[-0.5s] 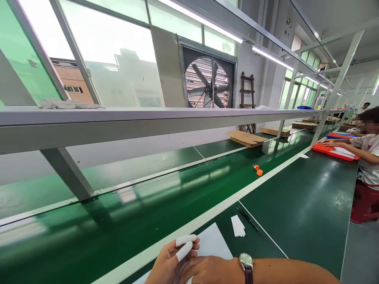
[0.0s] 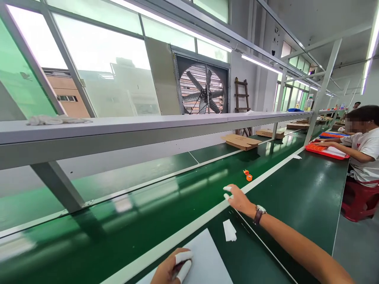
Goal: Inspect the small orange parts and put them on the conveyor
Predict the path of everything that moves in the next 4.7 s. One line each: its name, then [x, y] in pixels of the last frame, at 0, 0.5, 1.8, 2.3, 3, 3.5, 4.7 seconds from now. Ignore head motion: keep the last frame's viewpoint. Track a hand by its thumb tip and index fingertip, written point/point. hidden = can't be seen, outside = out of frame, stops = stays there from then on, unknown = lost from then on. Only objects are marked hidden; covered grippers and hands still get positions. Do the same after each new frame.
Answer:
small orange plastic part: [248, 176] [237, 178] outside outside outside outside outside
right hand: [228, 196]/[224, 188] [236, 180]/[236, 176] outside/[180, 280] outside outside outside [189, 271]/outside

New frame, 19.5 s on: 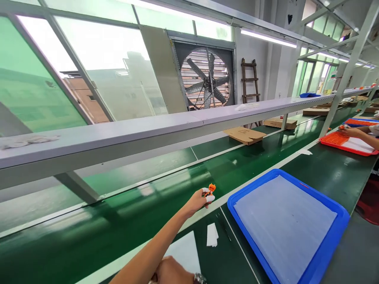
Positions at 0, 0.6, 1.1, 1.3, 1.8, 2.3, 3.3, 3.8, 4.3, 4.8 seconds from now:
small orange plastic part: [211, 190] outside outside outside outside outside outside [106, 244] [79, 258] [79, 258]
left hand: [214, 197]/[213, 195] outside outside outside outside outside outside [107, 245]/[104, 237] [135, 236]/[138, 228] [133, 240]/[138, 238]
right hand: outside [147, 263]/[147, 273] outside outside outside outside outside outside [167, 283]/outside [120, 273]/[125, 281]

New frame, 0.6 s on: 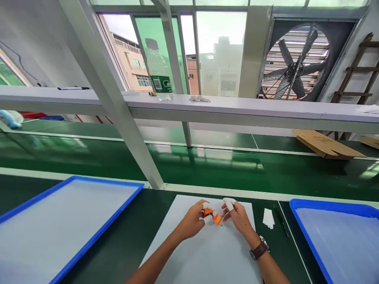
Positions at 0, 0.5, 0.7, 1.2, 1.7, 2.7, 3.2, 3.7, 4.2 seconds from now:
small orange plastic part: [213, 216] [213, 220] [213, 221] [216, 222] [217, 224] [212, 216] [197, 174] [187, 173] [187, 173]
left hand: [212, 218]/[215, 215] [209, 223]/[213, 218] [211, 222]/[214, 220] [213, 227]/[216, 216] [212, 226]/[215, 222] [213, 223]/[213, 213] [198, 175]/[197, 170] [215, 181]/[216, 177] [214, 183]/[214, 183]
right hand: [225, 202]/[221, 208] [218, 223]/[220, 217] [218, 224]/[219, 220] [221, 227]/[219, 218] [219, 227]/[219, 223] [227, 225]/[223, 225] [229, 225]/[224, 226] [231, 224]/[225, 223] [208, 197]/[209, 202]

